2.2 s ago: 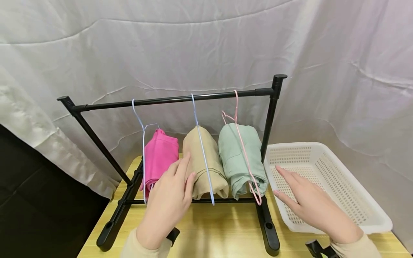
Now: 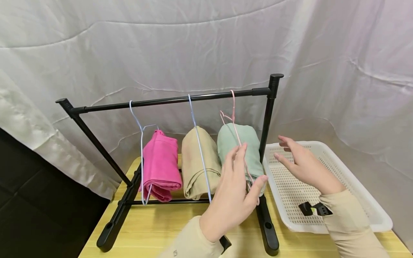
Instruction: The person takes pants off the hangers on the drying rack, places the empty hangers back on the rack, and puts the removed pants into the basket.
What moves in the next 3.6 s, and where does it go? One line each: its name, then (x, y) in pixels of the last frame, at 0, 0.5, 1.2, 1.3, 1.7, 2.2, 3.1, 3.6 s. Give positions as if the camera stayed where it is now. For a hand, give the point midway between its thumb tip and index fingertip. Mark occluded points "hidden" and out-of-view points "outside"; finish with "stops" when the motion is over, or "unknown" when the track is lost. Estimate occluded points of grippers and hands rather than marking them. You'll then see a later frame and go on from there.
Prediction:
mint green folded pants: (245, 145) (245, 145) (245, 145) (245, 145) (245, 145) (252, 156) (256, 157) (261, 157)
left hand: (257, 157) (247, 151) (241, 148) (242, 148) (245, 151) (246, 152) (244, 153) (241, 153)
right hand: (277, 145) (275, 140) (272, 132) (271, 132) (270, 130) (269, 128) stops

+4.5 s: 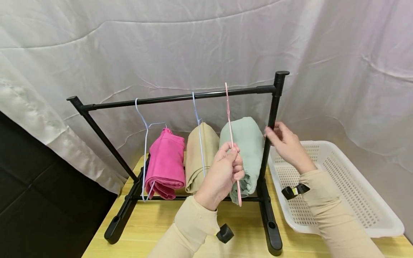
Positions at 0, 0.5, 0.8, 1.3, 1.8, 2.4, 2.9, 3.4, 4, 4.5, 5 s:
mint green folded pants: (247, 152) (240, 152) (241, 152) (241, 152) (242, 152) (243, 151) (245, 149) (245, 151) (244, 154) (238, 153) (236, 155)
pink wire hanger: (232, 138) (232, 140) (232, 140) (231, 140) (232, 139) (234, 137) (235, 136) (235, 140) (236, 144) (240, 152) (244, 159)
right hand: (266, 130) (256, 147) (257, 147) (260, 146) (260, 146) (262, 144) (263, 142) (262, 147) (249, 155) (246, 161) (243, 167)

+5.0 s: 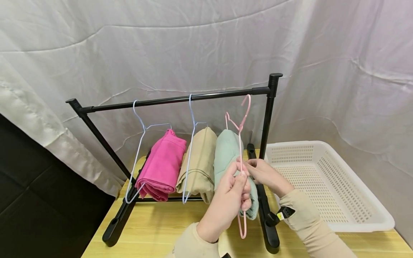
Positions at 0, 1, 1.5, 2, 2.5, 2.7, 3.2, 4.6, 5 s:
mint green folded pants: (233, 155) (242, 166) (247, 173) (245, 176) (243, 174) (242, 173) (240, 172) (240, 167) (246, 165)
pink wire hanger: (241, 158) (241, 161) (236, 161) (229, 161) (222, 162) (221, 162) (217, 162) (213, 161) (212, 164)
left hand: (249, 173) (249, 177) (245, 177) (236, 177) (230, 178) (228, 178) (223, 177) (211, 180) (210, 182)

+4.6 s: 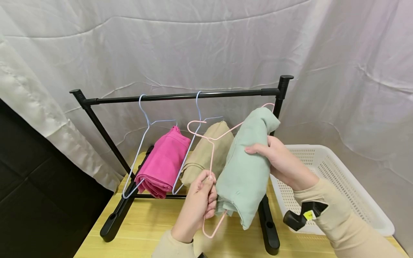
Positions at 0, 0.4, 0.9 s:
mint green folded pants: (247, 168) (253, 166) (263, 166)
right hand: (245, 150) (251, 142) (263, 138)

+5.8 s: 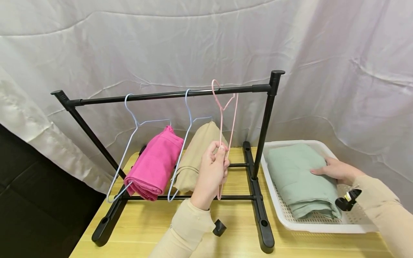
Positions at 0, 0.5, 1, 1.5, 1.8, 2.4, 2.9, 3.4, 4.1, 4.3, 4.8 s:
mint green folded pants: (301, 180) (305, 183) (298, 191) stops
pink wire hanger: (224, 131) (226, 131) (227, 131) (228, 130) (227, 129) (228, 131) (229, 133) (233, 135) (238, 136) (233, 137) (234, 140)
left hand: (228, 148) (229, 149) (230, 148) (231, 147) (231, 145) (232, 146) (234, 147) (238, 149) (246, 150) (245, 151) (240, 156)
right hand: (316, 163) (322, 175) unknown

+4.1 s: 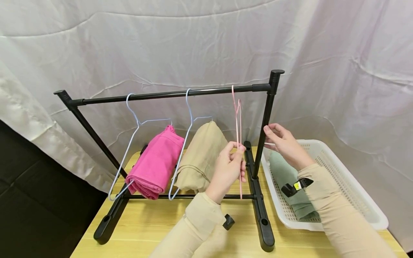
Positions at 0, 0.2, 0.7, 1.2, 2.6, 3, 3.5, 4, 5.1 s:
left hand: (246, 149) (245, 150) (240, 154) (236, 172) (181, 140) (187, 145) (184, 147) (183, 148) (184, 143)

